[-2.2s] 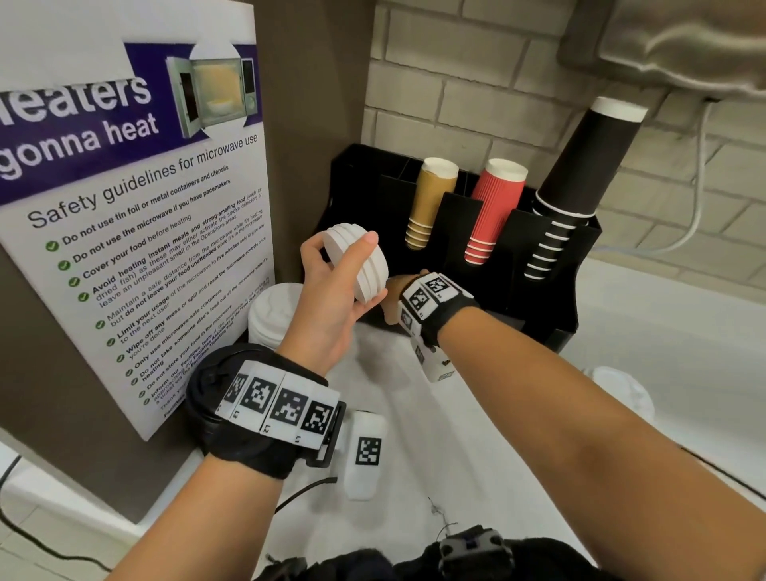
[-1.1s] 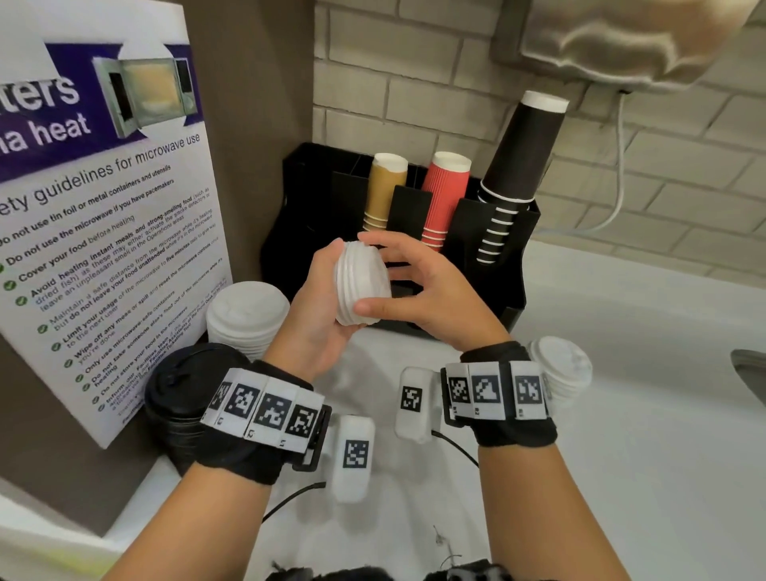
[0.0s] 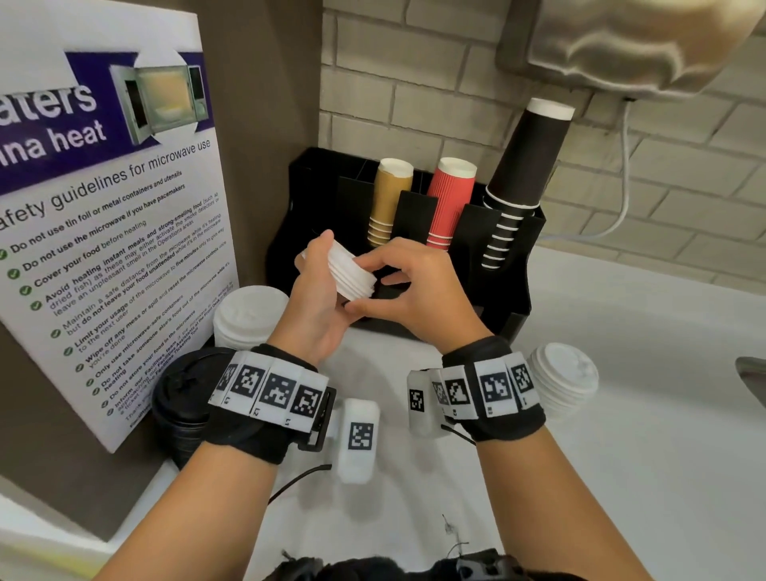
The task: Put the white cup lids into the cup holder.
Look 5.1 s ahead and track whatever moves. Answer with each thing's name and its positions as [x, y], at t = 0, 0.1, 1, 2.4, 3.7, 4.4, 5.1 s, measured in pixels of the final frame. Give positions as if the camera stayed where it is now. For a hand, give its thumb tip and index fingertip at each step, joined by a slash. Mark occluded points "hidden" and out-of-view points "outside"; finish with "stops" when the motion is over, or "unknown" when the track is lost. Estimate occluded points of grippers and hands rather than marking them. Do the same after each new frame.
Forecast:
bunch of small white lids: [348, 272] [354, 271] [352, 284] [373, 295] hidden hidden hidden
bunch of small white lids: [566, 370] [566, 370] [566, 370] [566, 348] [415, 317] [359, 263] hidden
left hand: [332, 233]/[350, 247] [339, 234]/[366, 244] [300, 231]/[329, 234] [402, 302]/[420, 304] [415, 286]/[411, 274] [325, 246]/[341, 243] [314, 251]/[332, 246]
right hand: [348, 305]/[353, 261] [348, 308]/[351, 235] [363, 294]/[361, 264] [532, 364]/[560, 324] [397, 344]/[401, 280] [360, 287]/[359, 244] [362, 299]/[362, 278]

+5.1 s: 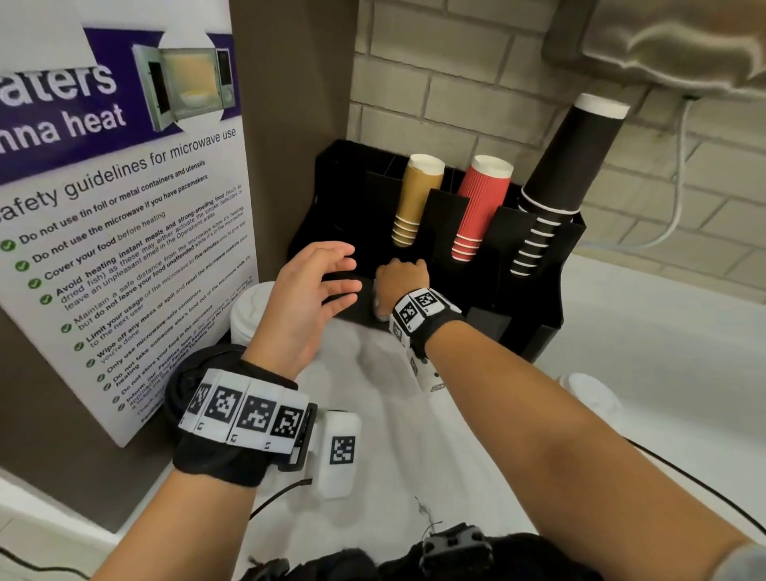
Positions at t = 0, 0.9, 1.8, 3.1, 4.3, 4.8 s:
bunch of small white lids: [591, 394] [579, 394] [493, 342] [448, 235] [384, 277] [406, 281]
left hand: [337, 251]/[356, 246] [420, 297]/[436, 297] [494, 375]/[479, 290] [387, 258]/[372, 225] [353, 245]/[362, 234] [420, 306]/[432, 298]
right hand: [382, 300]/[384, 277] [543, 408]/[575, 366] [479, 352]/[471, 296] [427, 242]/[453, 205] [370, 313]/[389, 270] [527, 389]/[563, 352]

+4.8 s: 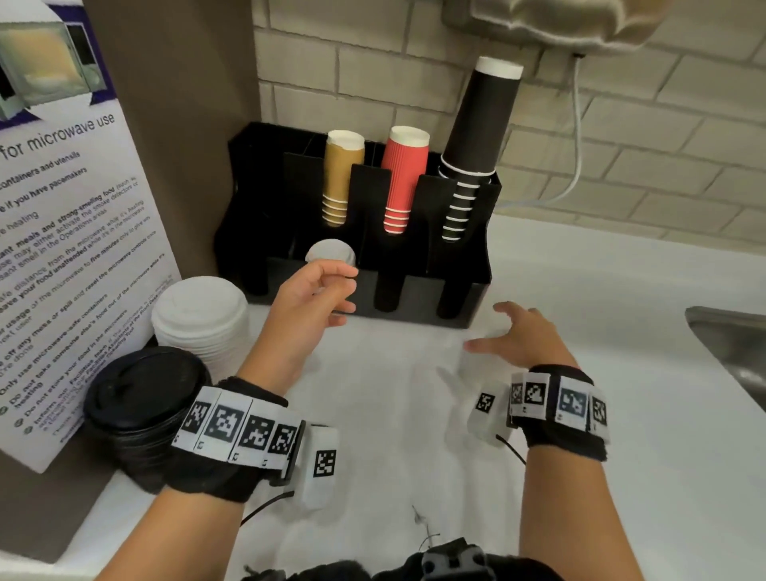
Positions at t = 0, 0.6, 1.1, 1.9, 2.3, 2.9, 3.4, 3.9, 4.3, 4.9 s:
bunch of small white lids: [509, 338] [521, 332] [436, 300] [369, 220] [316, 244] [309, 257] [315, 255] [332, 254] stops
bunch of small white lids: hidden hidden hidden hidden hidden [499, 346] [499, 346] [498, 354] [510, 339] [426, 316]
left hand: [348, 279]/[358, 270] [379, 293]/[387, 282] [438, 344]/[412, 260] [316, 251]/[290, 215] [270, 236]/[266, 216] [272, 244]/[269, 224] [283, 260]/[282, 239] [369, 300]/[377, 287] [389, 308]/[394, 293] [433, 350]/[410, 261]
right hand: [465, 343]/[495, 305] [491, 347]/[507, 308] [413, 321]/[412, 267] [350, 231]/[369, 189] [323, 271]/[317, 227] [324, 269]/[319, 248] [320, 273]/[318, 223] [474, 371]/[502, 328] [482, 355]/[501, 316] [415, 329]/[407, 275]

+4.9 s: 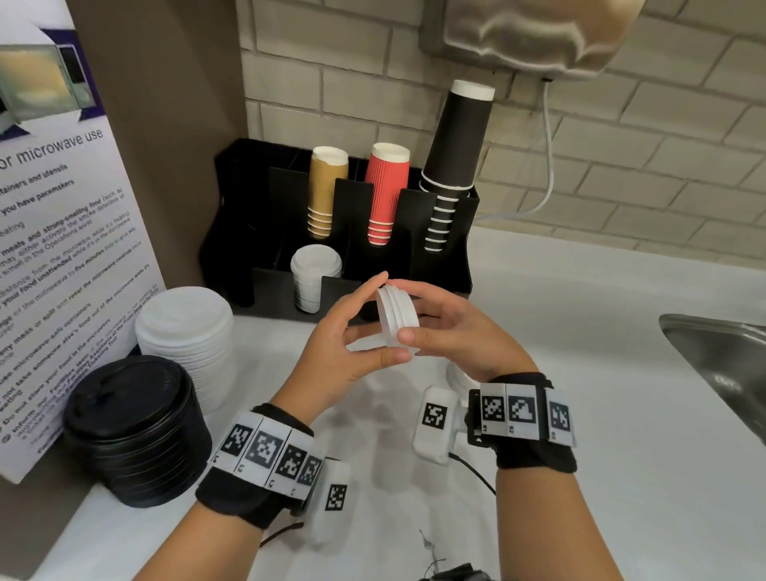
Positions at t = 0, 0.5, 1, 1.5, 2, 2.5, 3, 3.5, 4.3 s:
bunch of small white lids: [397, 316] [360, 291] [302, 247] [292, 258] [294, 257] [310, 255] stops
bunch of small white lids: hidden hidden hidden hidden hidden hidden [475, 354] [400, 309] [373, 289]
left hand: [410, 353]/[388, 268] [375, 331]/[346, 245] [253, 263]/[255, 247] [255, 260]/[257, 244] [258, 265]/[261, 251] [328, 303]/[336, 293] [357, 309]/[365, 299] [410, 350]/[388, 271] [379, 324]/[346, 247]
right hand: [394, 334]/[386, 283] [356, 307]/[360, 259] [310, 274]/[304, 228] [302, 281]/[300, 243] [304, 279]/[304, 246] [459, 327]/[470, 309] [464, 378]/[470, 335] [388, 334]/[386, 277] [367, 307]/[371, 255]

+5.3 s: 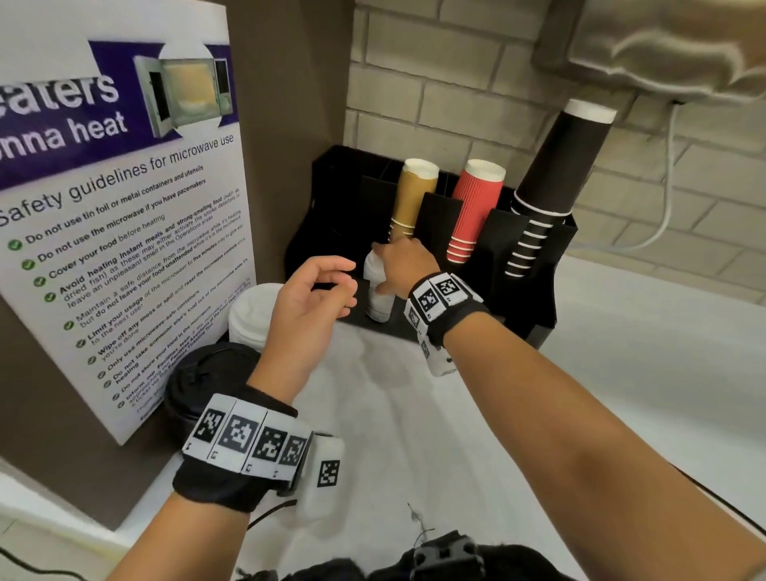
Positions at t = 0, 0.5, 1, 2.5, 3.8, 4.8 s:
bunch of small white lids: [376, 265] [396, 261] [396, 261] [396, 261] hidden hidden
bunch of small white lids: hidden hidden [538, 410] [454, 298] [380, 251] [391, 251]
left hand: [348, 281]/[354, 265] [378, 301]/[387, 286] [440, 332]/[454, 323] [443, 349]/[419, 260] [363, 296]/[367, 273] [358, 302]/[355, 283]
right hand: [381, 286]/[381, 246] [434, 254]/[449, 231] [529, 440]/[533, 384] [437, 311]/[448, 258] [380, 273]/[385, 232] [327, 352]/[335, 340]

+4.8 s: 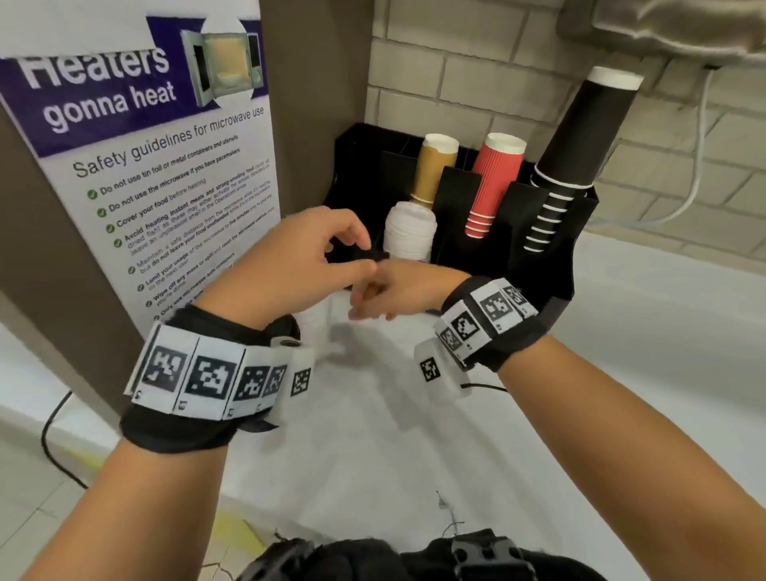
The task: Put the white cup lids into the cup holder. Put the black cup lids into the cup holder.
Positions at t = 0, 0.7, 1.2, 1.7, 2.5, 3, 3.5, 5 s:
stack of black lids: [285, 329] [325, 396] [394, 347] [375, 330] stops
bunch of black lids: hidden hidden hidden [377, 283] [383, 242] [433, 272] [442, 262] hidden
left hand: [377, 261]/[374, 245] [323, 412]/[333, 340] [383, 346]/[420, 292] [378, 239]/[388, 208] [366, 249]/[345, 199] [438, 313]/[433, 212] [458, 311]/[444, 212] [365, 239]/[369, 214]
right hand: [348, 314]/[355, 305] [337, 425]/[316, 369] [390, 362]/[395, 308] [384, 315]/[397, 255] [369, 267]/[370, 211] [439, 276]/[435, 223] [432, 281]/[445, 222] [383, 274]/[384, 245]

